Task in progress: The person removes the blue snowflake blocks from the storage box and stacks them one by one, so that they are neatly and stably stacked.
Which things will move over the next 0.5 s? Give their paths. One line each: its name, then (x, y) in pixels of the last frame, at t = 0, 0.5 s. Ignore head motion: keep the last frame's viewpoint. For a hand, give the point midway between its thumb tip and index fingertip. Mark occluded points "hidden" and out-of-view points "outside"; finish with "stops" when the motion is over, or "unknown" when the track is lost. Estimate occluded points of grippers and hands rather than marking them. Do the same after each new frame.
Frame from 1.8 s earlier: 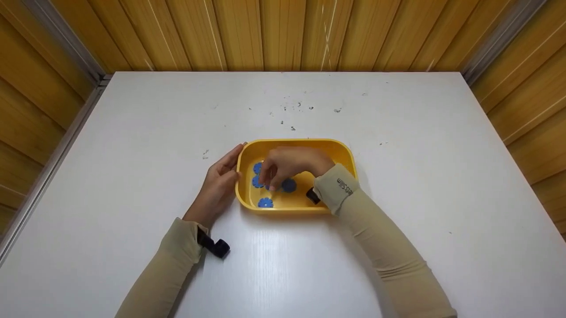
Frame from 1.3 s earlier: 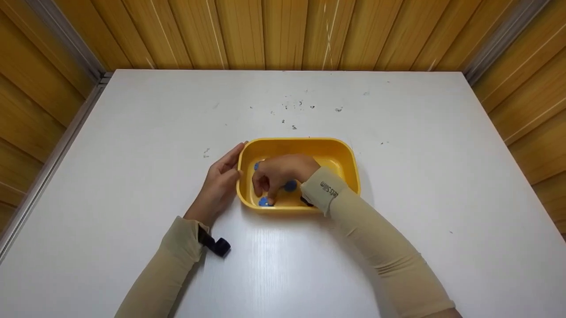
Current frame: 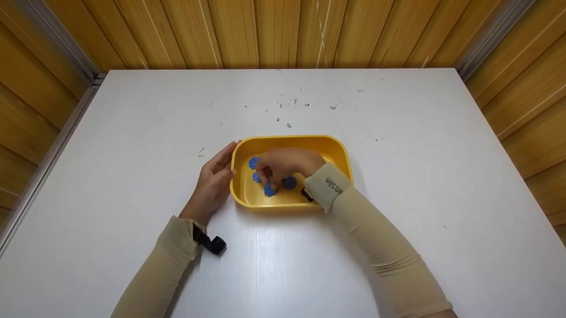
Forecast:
blue snowflake block: (270, 190) (274, 179)
right hand: (275, 190) (280, 177)

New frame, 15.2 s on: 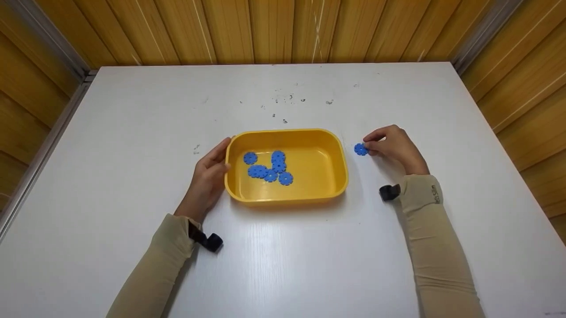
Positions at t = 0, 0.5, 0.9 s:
right hand: (369, 147) (367, 137) (352, 128)

